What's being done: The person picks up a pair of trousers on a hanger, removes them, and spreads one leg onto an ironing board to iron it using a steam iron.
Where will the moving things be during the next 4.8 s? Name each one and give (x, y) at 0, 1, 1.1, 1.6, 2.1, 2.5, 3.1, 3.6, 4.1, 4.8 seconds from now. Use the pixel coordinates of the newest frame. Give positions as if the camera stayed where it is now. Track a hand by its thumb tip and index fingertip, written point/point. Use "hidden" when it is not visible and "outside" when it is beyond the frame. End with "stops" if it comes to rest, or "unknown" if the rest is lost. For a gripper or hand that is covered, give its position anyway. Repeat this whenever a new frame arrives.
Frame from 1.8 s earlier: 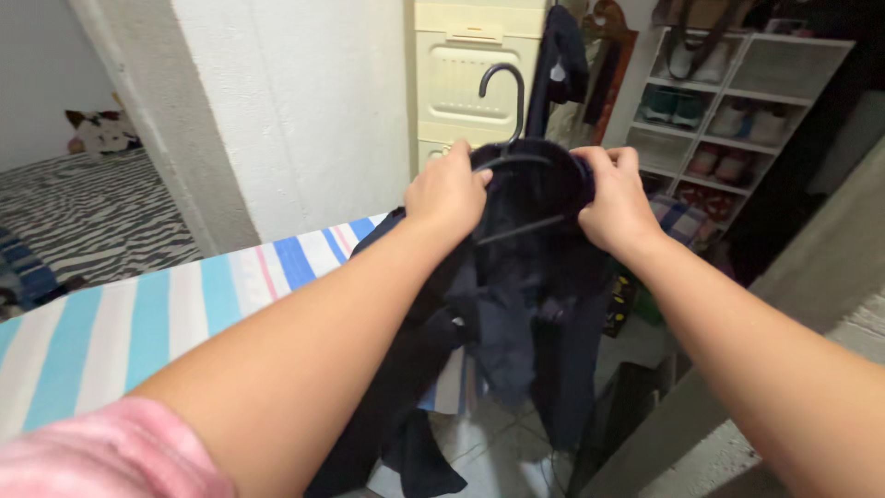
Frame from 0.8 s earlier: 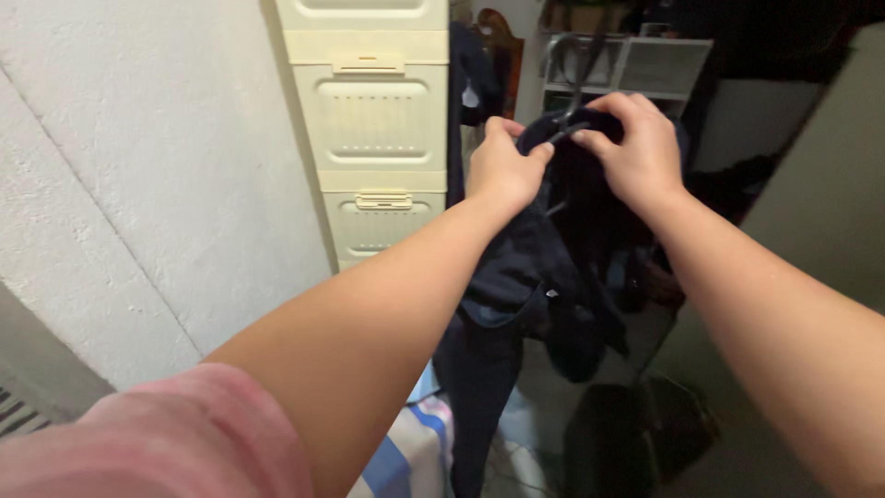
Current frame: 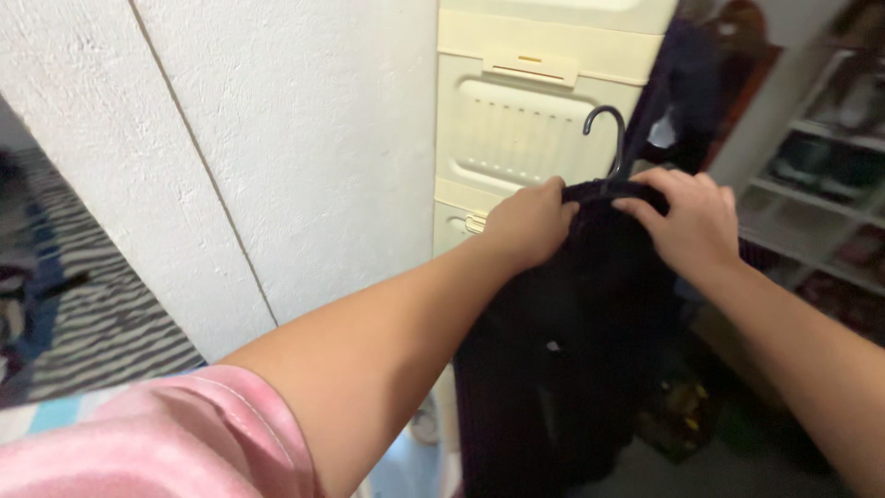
dark navy garment on a hanger: (574, 332) (573, 281) (580, 271) (589, 190) (579, 124) (555, 122) (554, 106) (564, 118) (586, 110) (586, 173)
left hand: (576, 206)/(554, 204) (599, 162)/(585, 151) (616, 146)/(598, 140) (630, 34)/(609, 54) outside outside outside outside (635, 1)/outside (502, 103)/(500, 107)
right hand: (619, 205)/(634, 190) (639, 157)/(658, 139) (653, 149)/(669, 129) (657, 65)/(665, 42) outside outside outside outside outside (536, 74)/(529, 83)

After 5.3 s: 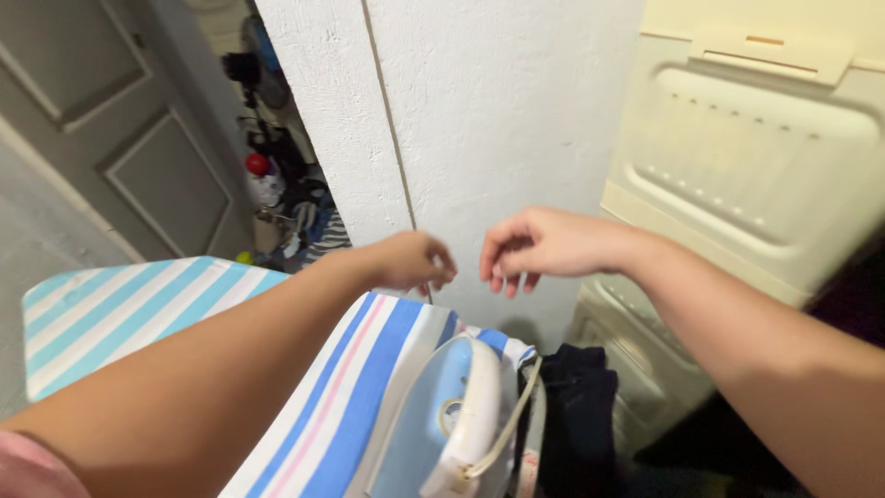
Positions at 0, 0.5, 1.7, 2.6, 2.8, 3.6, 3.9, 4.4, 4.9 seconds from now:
dark navy elastic-waist trousers: (578, 415) (578, 415) (573, 368) (624, 487) outside outside outside (14, 425) (36, 405)
black plastic hanger: hidden hidden hidden (652, 451) outside outside outside (70, 274) (132, 298)
left hand: (449, 279)/(453, 278) (369, 324)/(372, 305) (365, 351)/(408, 305) (380, 361)/(422, 310) (384, 359)/(425, 307) (312, 400)/(360, 353) (266, 399)/(319, 355) (172, 306)/(207, 317) (27, 289)/(70, 313)
right hand: (498, 268)/(484, 277) (420, 286)/(409, 295) (567, 423)/(561, 392) (655, 471)/(665, 451) outside outside outside (50, 300)/(71, 325) (116, 326)/(130, 349)

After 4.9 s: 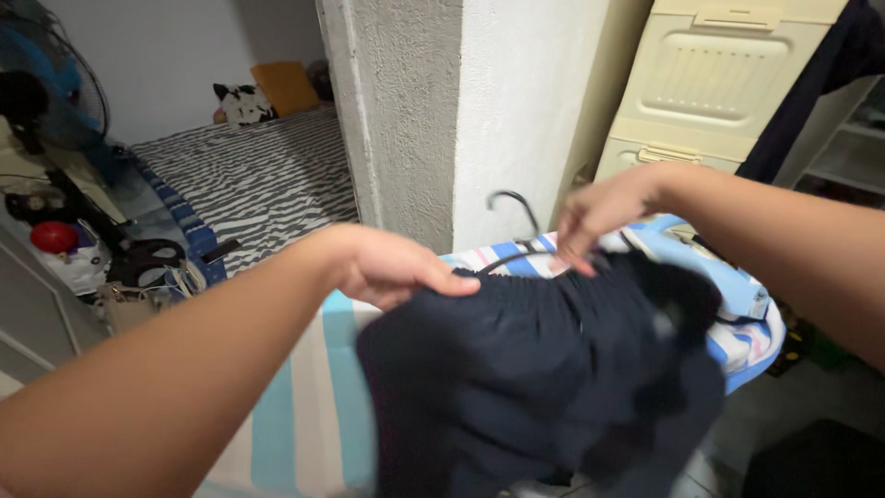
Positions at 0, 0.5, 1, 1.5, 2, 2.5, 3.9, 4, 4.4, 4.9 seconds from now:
dark navy elastic-waist trousers: (539, 380) (472, 363) (472, 364) (499, 365) (567, 317) (571, 337) (569, 345) (575, 341) (577, 333) (542, 330)
black plastic hanger: (532, 252) (523, 217) (530, 126) (694, 126) (862, 194) (764, 314) hidden hidden hidden hidden
left hand: (468, 281)/(465, 308) (436, 236)/(430, 220) (448, 217)/(437, 196) (452, 219)/(470, 212) (653, 82)/(603, 93) (636, 145)/(620, 134) (594, 151)/(607, 152) (600, 147)/(616, 151) (526, 127)/(552, 126) (427, 160)/(422, 175)
right hand: (560, 269)/(590, 276) (517, 193)/(503, 229) (581, 112)/(547, 109) (727, 89)/(720, 94) (855, 200)/(864, 194) (773, 310)/(763, 305) (745, 185)/(743, 192) (715, 143)/(700, 134) (582, 172)/(578, 176) (488, 172)/(494, 182)

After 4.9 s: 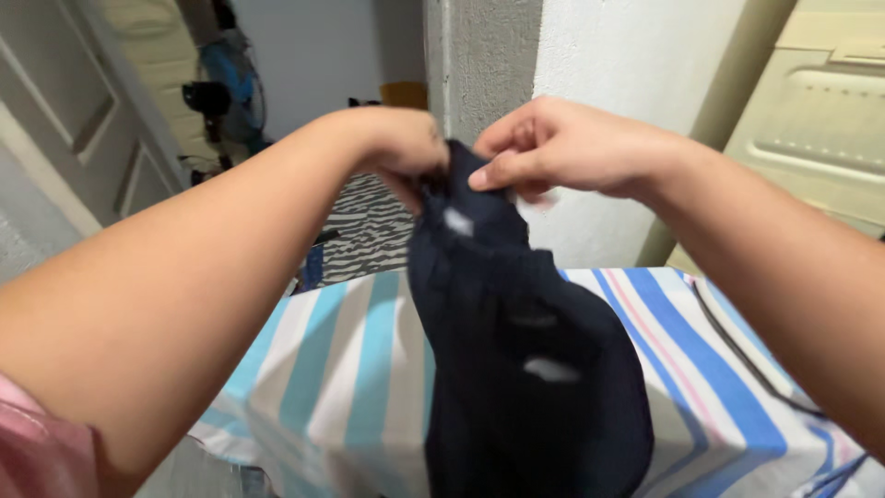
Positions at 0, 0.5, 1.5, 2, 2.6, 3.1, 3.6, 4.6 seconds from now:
dark navy elastic-waist trousers: (526, 353) (444, 331) (438, 369) (431, 371) (429, 379) (425, 359) (414, 369) (414, 366)
left hand: (447, 171)/(445, 185) (357, 71)/(376, 82) (327, 232)/(338, 243) (340, 291)/(337, 272) (332, 314)/(326, 299) (319, 315)/(315, 270) (309, 278)/(296, 279) (312, 301)/(297, 303)
right hand: (485, 186)/(497, 197) (494, 376)/(485, 371) (612, 326)/(608, 329) (590, 368)/(620, 330) (569, 343)/(582, 316) (618, 270)/(641, 251) (538, 341)/(539, 308) (493, 396)/(470, 373)

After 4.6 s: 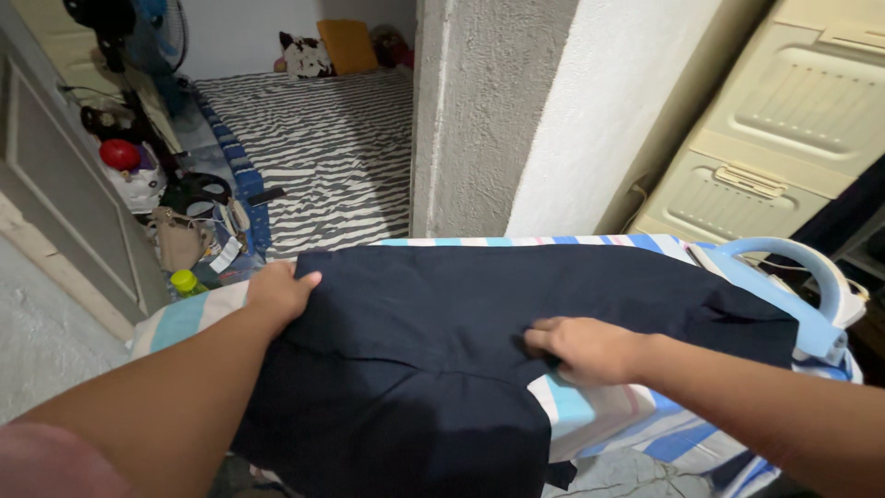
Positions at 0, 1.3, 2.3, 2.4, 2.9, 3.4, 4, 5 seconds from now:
dark navy elastic-waist trousers: (456, 346) (447, 352) (472, 340) (476, 338) (497, 337) (482, 342) (461, 338) (543, 320)
left hand: (317, 278)/(293, 281) (440, 322)/(428, 288) unknown
right hand: (561, 373)/(532, 351) (489, 315)/(487, 284) (674, 228)/(660, 230) (727, 200)/(716, 202) (635, 304)/(657, 272) (585, 317)/(591, 288) (524, 301)/(534, 272) (751, 267)/(794, 229)

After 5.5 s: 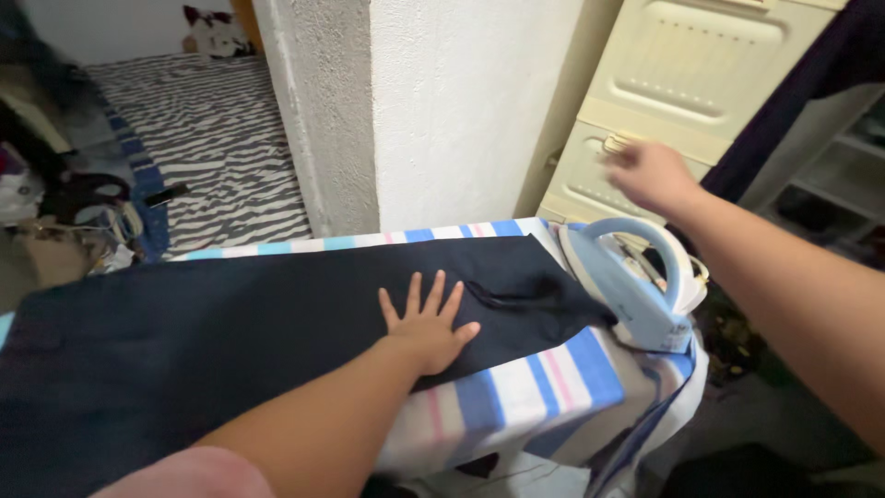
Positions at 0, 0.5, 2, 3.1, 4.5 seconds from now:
dark navy elastic-waist trousers: (290, 332) (290, 373) (290, 373) (269, 389) (225, 414)
blue and white steam iron: (633, 284) (623, 246) (317, 319) (296, 290) (202, 362)
left hand: (475, 326)/(457, 284) (478, 330)/(457, 286) (453, 212)/(432, 219) (131, 268)/(126, 274) (83, 354)/(79, 360)
right hand: (607, 181)/(604, 166) (617, 212)/(620, 183) (335, 287)/(296, 251) (283, 261)/(270, 241) (242, 329)/(250, 309)

